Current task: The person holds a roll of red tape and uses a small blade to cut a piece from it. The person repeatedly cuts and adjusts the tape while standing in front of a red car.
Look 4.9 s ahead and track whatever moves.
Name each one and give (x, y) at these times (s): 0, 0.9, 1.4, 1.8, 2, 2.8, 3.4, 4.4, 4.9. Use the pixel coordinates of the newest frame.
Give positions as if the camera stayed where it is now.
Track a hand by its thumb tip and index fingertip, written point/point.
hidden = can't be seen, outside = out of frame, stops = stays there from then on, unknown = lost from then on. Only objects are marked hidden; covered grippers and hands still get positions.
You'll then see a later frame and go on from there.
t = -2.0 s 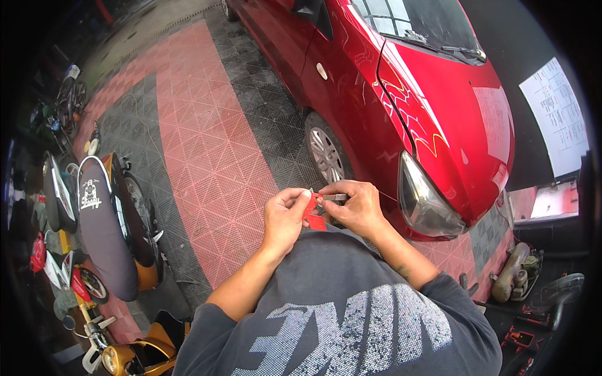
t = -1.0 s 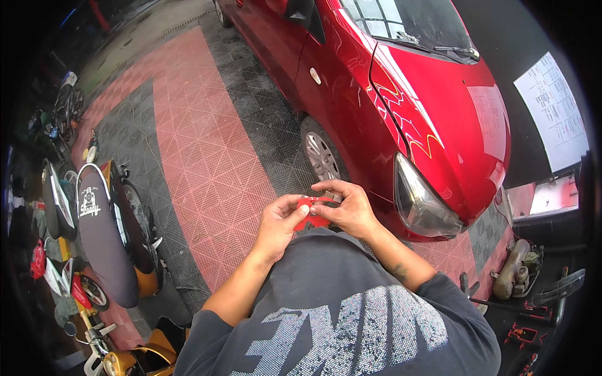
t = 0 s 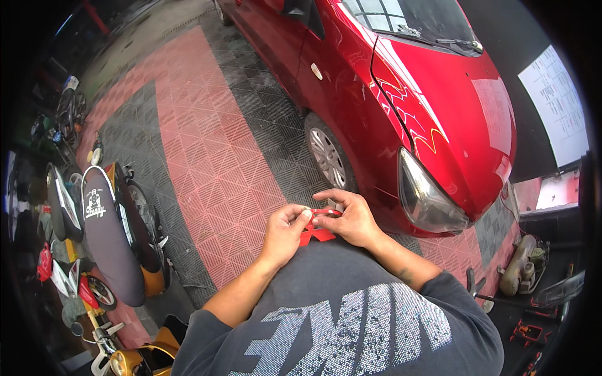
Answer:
three-diamond emblem with red tape backing: (311, 232) (311, 225) (310, 223) (312, 225) (312, 225) (311, 224) (314, 229) (311, 210) (307, 197)
roll of red tape: (325, 217) (328, 214) (324, 215) (327, 213) (329, 211) (328, 212) (330, 214) (327, 203) (323, 203)
slim metal utility knife: (336, 206) (338, 205) (339, 202) (344, 211) (345, 209) (344, 209) (345, 211) (348, 199) (344, 192)
left hand: (308, 213)/(311, 213) (310, 212)/(311, 206) (306, 204)/(309, 206) (310, 205)/(312, 208) (308, 204)/(312, 208) (309, 201)/(313, 205) (315, 207)/(317, 213) (311, 205)/(312, 198) (299, 197)/(299, 192)
right hand: (318, 220)/(317, 197) (321, 213)/(320, 199) (326, 206)/(321, 196) (328, 209)/(323, 190) (331, 207)/(327, 189) (330, 209)/(326, 188) (335, 213)/(330, 190) (335, 199)/(327, 186) (333, 187)/(320, 178)

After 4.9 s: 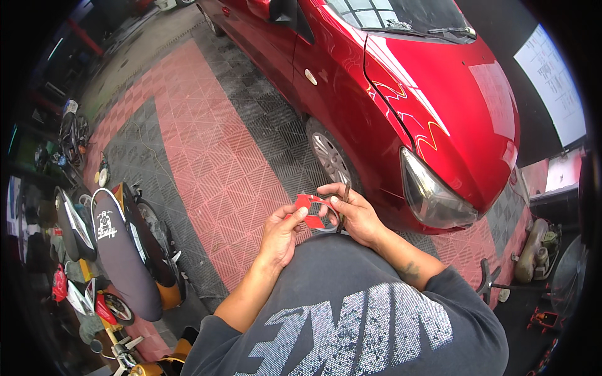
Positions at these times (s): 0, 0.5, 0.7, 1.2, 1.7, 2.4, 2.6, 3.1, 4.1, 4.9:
three-diamond emblem with red tape backing: (309, 210) (313, 206) (297, 210) (300, 229) (305, 229) (305, 233) (300, 229) (300, 229) (299, 207) (304, 209)
roll of red tape: (325, 215) (323, 215) (304, 221) (302, 246) (304, 248) (304, 252) (299, 248) (300, 249) (309, 231) (311, 234)
slim metal utility knife: (344, 202) (344, 204) (341, 212) (359, 210) (334, 241) (337, 224) (332, 236) (332, 232) (325, 204) (328, 216)
left hand: (300, 210)/(301, 206) (302, 208)/(310, 204) (297, 199)/(305, 200) (297, 210)/(304, 223) (301, 203)/(307, 224) (301, 207)/(307, 231) (296, 201)/(303, 225) (293, 202)/(302, 224) (286, 189)/(299, 200) (290, 193)/(302, 203)
right hand: (332, 199)/(320, 190) (335, 196)/(321, 189) (338, 194)/(319, 191) (349, 214)/(342, 214) (340, 244)/(347, 239) (344, 226)/(351, 228) (341, 234)/(349, 234) (334, 230)/(343, 230) (333, 212)/(332, 208) (338, 219)/(338, 217)

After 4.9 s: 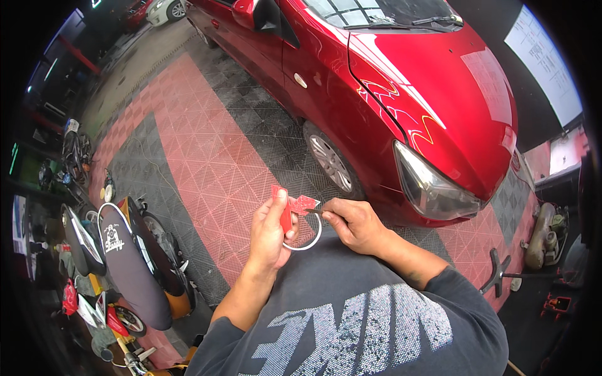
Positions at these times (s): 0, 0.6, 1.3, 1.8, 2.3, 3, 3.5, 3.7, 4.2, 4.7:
three-diamond emblem with red tape backing: (293, 207) (292, 196) (320, 212) (317, 228) (307, 228) (311, 222) stops
roll of red tape: (301, 230) (307, 213) (339, 185) (329, 190) (328, 202) (327, 210) (328, 209) (329, 208) (330, 206) (325, 205)
slim metal utility knife: (317, 211) (335, 185) (365, 173) (349, 187) (342, 203) (340, 193) (341, 191) (340, 189) (340, 199) (340, 195)
left hand: (277, 192)/(291, 201) (273, 190)/(292, 188) (322, 216)/(315, 206) (310, 212)/(314, 212) (306, 214)/(307, 207) (313, 213)/(308, 201) (316, 214)/(310, 202) (317, 213)/(311, 202) (314, 213)/(310, 202) (306, 204)/(307, 196)
right hand: (326, 214)/(327, 212) (322, 193)/(316, 190) (335, 190)/(338, 165) (321, 206)/(331, 173) (327, 202)/(330, 192) (320, 199)/(317, 203) (318, 200)/(320, 203) (318, 200)/(321, 202) (315, 201)/(320, 201) (317, 205)/(317, 186)

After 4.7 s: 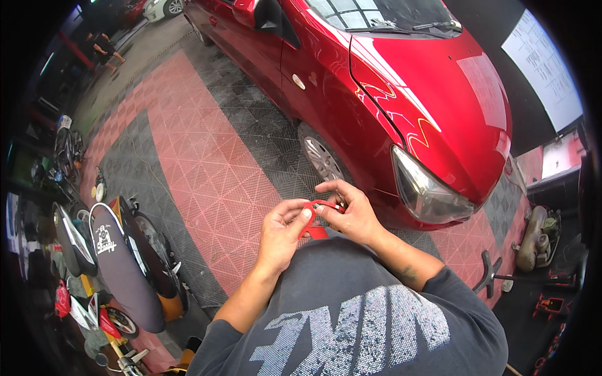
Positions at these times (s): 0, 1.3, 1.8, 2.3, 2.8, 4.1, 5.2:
three-diamond emblem with red tape backing: (311, 225) (312, 230) (313, 234) (314, 241) (313, 242) (289, 204) (315, 215)
roll of red tape: (326, 211) (328, 213) (328, 217) (325, 224) (324, 224) (300, 231) (315, 249)
slim metal utility knife: (341, 201) (339, 195) (336, 201) (335, 216) (334, 217) (335, 211) (340, 238)
left hand: (307, 210)/(308, 202) (309, 215)/(310, 206) (308, 213)/(310, 211) (308, 217)/(310, 218) (306, 217)/(309, 218) (285, 198)/(299, 203) (315, 209)/(324, 216)
right hand: (318, 211)/(319, 192) (317, 219)/(318, 197) (317, 224)/(318, 200) (316, 228)/(314, 203) (315, 229)/(314, 206) (331, 202)/(314, 200) (344, 236)/(347, 238)

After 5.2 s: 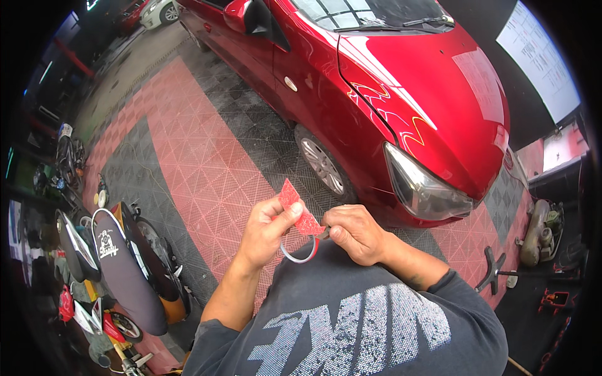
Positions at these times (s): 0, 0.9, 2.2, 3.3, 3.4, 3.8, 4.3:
three-diamond emblem with red tape backing: (298, 211) (288, 200) (290, 196) (268, 198) stops
roll of red tape: (299, 244) (295, 231) (299, 223) (309, 216) (309, 217) (315, 212) (328, 194)
slim metal utility knife: (325, 233) (324, 217) (321, 209) (339, 194) (341, 196) (348, 196) (369, 188)
left hand: (298, 204)/(309, 211) (283, 193)/(294, 193) (283, 190)/(294, 193) (264, 186)/(273, 221) (264, 186)/(271, 225) (265, 182)/(273, 226) (268, 180)/(275, 224)
right hand: (328, 230)/(333, 233) (329, 211)/(331, 227) (326, 204)/(331, 223) (312, 218)/(316, 215) (313, 219)/(320, 224) (342, 188)/(325, 209) (348, 191)/(340, 203)

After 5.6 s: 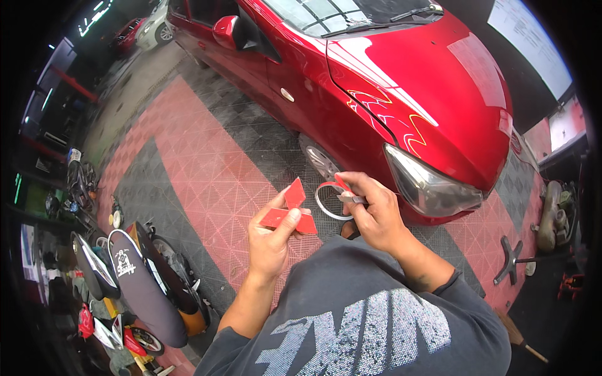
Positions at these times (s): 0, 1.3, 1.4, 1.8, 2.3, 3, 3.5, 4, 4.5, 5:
three-diamond emblem with red tape backing: (292, 211) (302, 218) (300, 218) (297, 221) (293, 224) (280, 215) (283, 213) (287, 213) (289, 222) (290, 227)
roll of red tape: (335, 200) (331, 208) (330, 208) (328, 187) (326, 181) (310, 200) (307, 195) (308, 186) (308, 221) (308, 222)
slim metal utility knife: (354, 199) (353, 197) (352, 197) (350, 196) (348, 198) (336, 190) (333, 186) (332, 189) (320, 210) (319, 215)
left hand: (295, 207)/(294, 188) (310, 217)/(307, 200) (308, 218)/(306, 201) (310, 220)/(309, 203) (310, 223)/(310, 208) (287, 210)/(279, 199) (290, 208)/(289, 203) (298, 209)/(298, 202) (289, 213)/(297, 207) (293, 221)/(295, 215)
right hand: (346, 200)/(341, 183) (322, 200)/(324, 197) (323, 201)/(323, 195) (325, 205)/(321, 196) (321, 211)/(321, 206) (304, 210)/(298, 188) (308, 192)/(305, 194) (310, 195)/(307, 198) (304, 218)/(304, 195) (303, 221)/(302, 200)

